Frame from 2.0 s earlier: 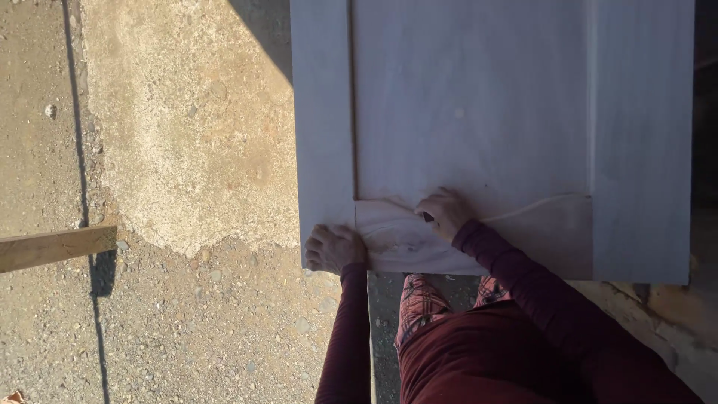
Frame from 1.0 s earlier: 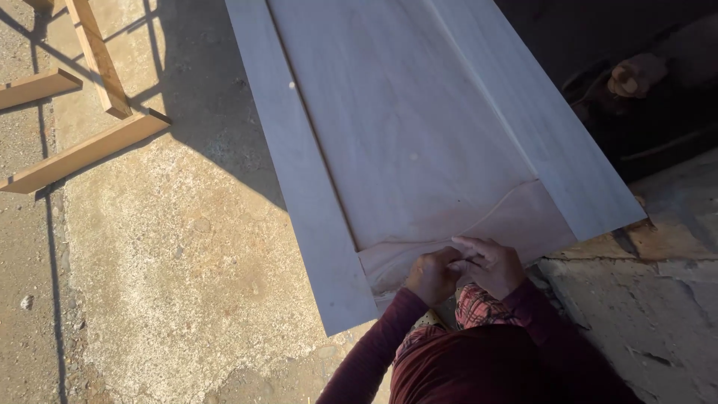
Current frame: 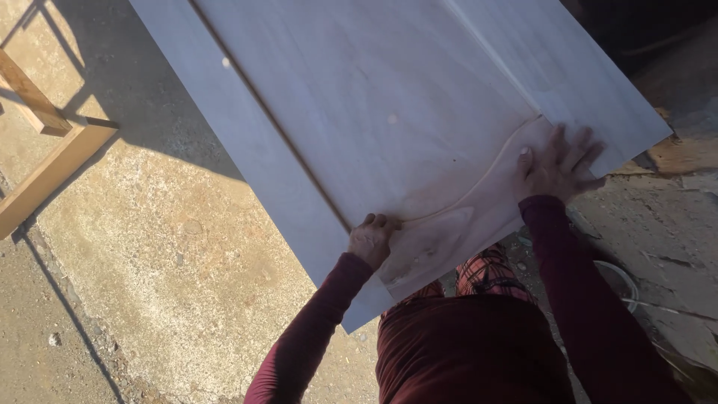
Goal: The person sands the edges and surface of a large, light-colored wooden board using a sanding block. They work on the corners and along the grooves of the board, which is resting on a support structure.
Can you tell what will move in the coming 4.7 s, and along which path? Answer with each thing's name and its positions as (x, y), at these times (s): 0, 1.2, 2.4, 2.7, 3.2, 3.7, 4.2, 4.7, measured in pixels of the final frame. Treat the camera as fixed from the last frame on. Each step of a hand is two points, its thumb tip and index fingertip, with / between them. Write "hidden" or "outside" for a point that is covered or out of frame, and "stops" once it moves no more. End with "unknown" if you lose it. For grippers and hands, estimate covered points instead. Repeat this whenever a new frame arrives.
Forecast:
small folded piece of sandpaper: (394, 224) (453, 204) (456, 202) (469, 194) (357, 217) (381, 221) (373, 253) (368, 243)
left hand: (383, 236)/(398, 226) (441, 209)/(457, 200) (453, 203)/(462, 192) (457, 201)/(465, 190) (374, 236)/(385, 226) (381, 228)/(389, 223) (372, 256)/(370, 264) (373, 244)/(370, 257)
right hand: (524, 149)/(562, 124) (529, 147)/(569, 123) (529, 149)/(566, 124) (531, 151)/(570, 127) (535, 149)/(573, 125) (539, 151)/(576, 128) (541, 144)/(578, 117) (535, 126)/(574, 99)

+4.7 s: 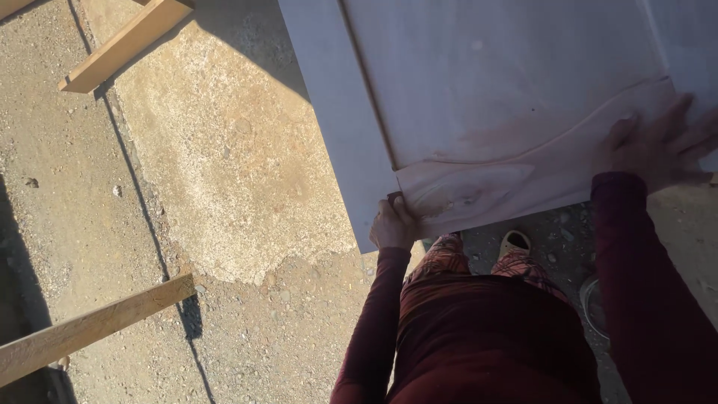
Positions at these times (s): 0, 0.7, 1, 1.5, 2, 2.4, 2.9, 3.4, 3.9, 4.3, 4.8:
small folded piece of sandpaper: (395, 199) (392, 201) (400, 207) (394, 212) (398, 220) (394, 230) (371, 192) (389, 189) (407, 185) (449, 190) (458, 188)
left hand: (400, 201)/(392, 213) (396, 197)/(392, 210) (405, 207)/(401, 217) (398, 207)/(395, 217) (402, 217)/(399, 228) (397, 230)/(394, 240) (367, 194)/(365, 193) (368, 197)/(371, 189) (389, 195)/(403, 184) (435, 200)/(446, 190) (439, 200)/(457, 187)
right hand: (625, 122)/(688, 102) (626, 131)/(685, 110) (630, 125)/(695, 106) (628, 133)/(689, 111) (627, 124)/(696, 99) (628, 136)/(687, 113) (531, 177)/(562, 142) (390, 215)/(399, 186) (487, 196)/(517, 164) (512, 185)/(555, 154) (557, 156)/(615, 127)

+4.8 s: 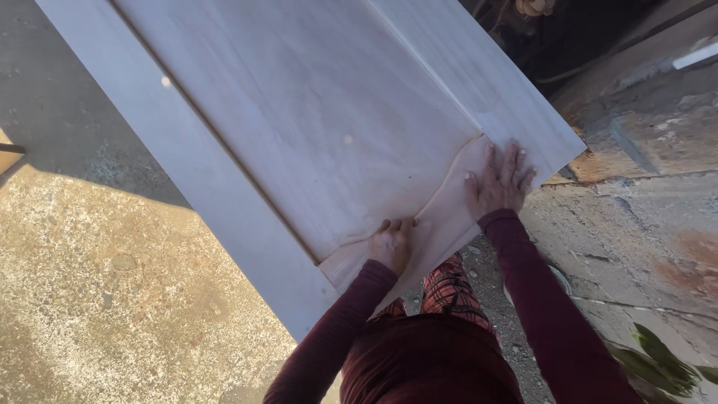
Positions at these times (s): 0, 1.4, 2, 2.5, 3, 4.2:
small folded piece of sandpaper: (412, 223) (454, 169) (442, 226) (466, 268) (473, 273) (456, 285)
left hand: (401, 239)/(410, 223) (449, 179)/(455, 168) (443, 231)/(448, 219) (463, 292)/(466, 262) (473, 300)/(470, 273) (457, 341)/(454, 309)
right hand: (469, 174)/(494, 143) (507, 151)/(541, 123) (468, 231)/(472, 213) (463, 275)/(448, 245) (485, 282)/(462, 247) (457, 272)/(447, 266)

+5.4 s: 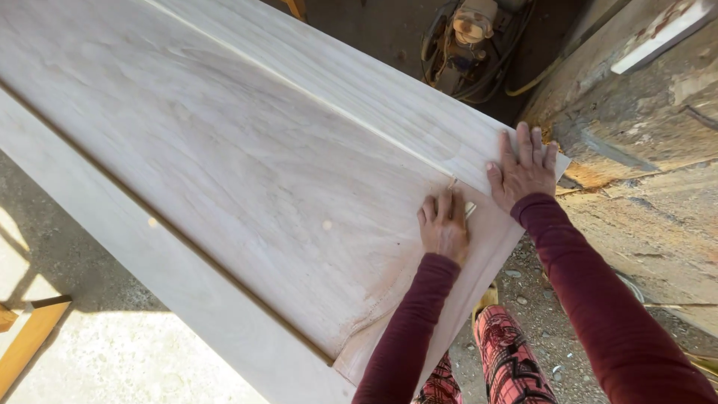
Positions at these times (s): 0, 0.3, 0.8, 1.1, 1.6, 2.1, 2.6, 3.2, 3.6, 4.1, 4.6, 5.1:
small folded piece of sandpaper: (468, 209) (438, 303) (417, 274) (441, 198) (446, 185) (445, 197) (434, 221) (430, 219) (428, 219) (425, 221) (433, 205) (423, 192)
left hand: (457, 219)/(456, 197) (428, 306)/(427, 281) (415, 279)/(410, 262) (433, 211)/(433, 193) (436, 193)/(439, 173) (437, 202)/(438, 190) (427, 223)/(430, 209) (425, 229)/(424, 214) (423, 229)/(423, 215) (422, 230)/(421, 216) (428, 216)/(429, 201) (426, 195)/(429, 187)
right hand: (491, 163)/(507, 129) (488, 158)/(503, 121) (477, 157)/(492, 115) (478, 161)/(493, 119) (472, 158)/(486, 116) (471, 158)/(484, 119) (468, 158)/(480, 120) stops

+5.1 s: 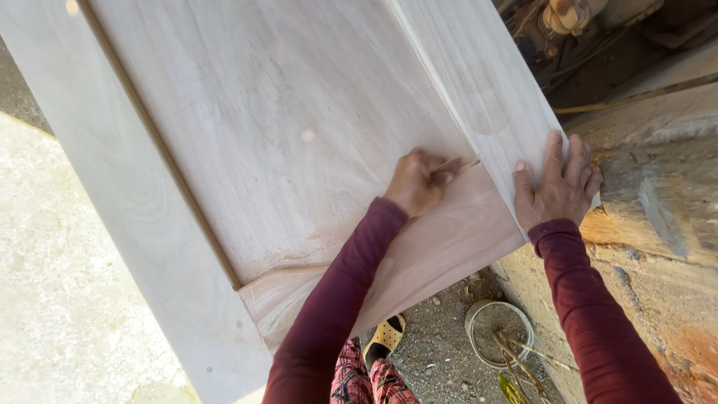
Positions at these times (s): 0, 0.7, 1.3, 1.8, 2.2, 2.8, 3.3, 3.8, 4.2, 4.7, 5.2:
small folded piece of sandpaper: (448, 169) (446, 171) (445, 173) (458, 171) (453, 168) (447, 170) (399, 224) (385, 225) (386, 229) (402, 219) (416, 202)
left hand: (449, 175)/(457, 168) (447, 178)/(452, 175) (440, 175)/(449, 176) (448, 179)/(463, 163) (448, 172)/(457, 165) (446, 173)/(459, 165) (400, 226)/(414, 221) (385, 235)/(399, 227) (387, 233)/(400, 225) (403, 219)/(417, 212) (414, 208)/(429, 201)

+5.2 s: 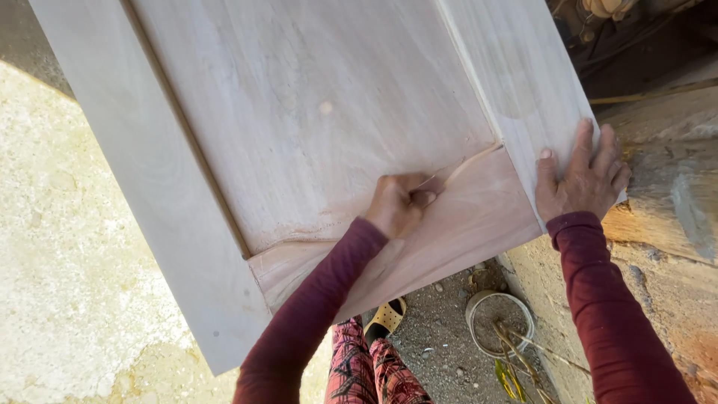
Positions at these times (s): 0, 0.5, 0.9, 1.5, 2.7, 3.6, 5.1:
small folded piece of sandpaper: (430, 186) (443, 169) (438, 176) (441, 172) (461, 213) (470, 199) (493, 167)
left hand: (428, 193)/(443, 186) (440, 176)/(456, 169) (437, 181)/(452, 174) (435, 175)/(452, 170) (440, 211)/(457, 187) (455, 192)/(459, 174) (463, 178)/(482, 149)
right hand: (544, 157)/(589, 122) (546, 156)/(589, 121) (545, 158)/(587, 122) (543, 145)/(591, 108) (537, 152)/(585, 115) (544, 151)/(586, 117) (549, 127)/(599, 89)

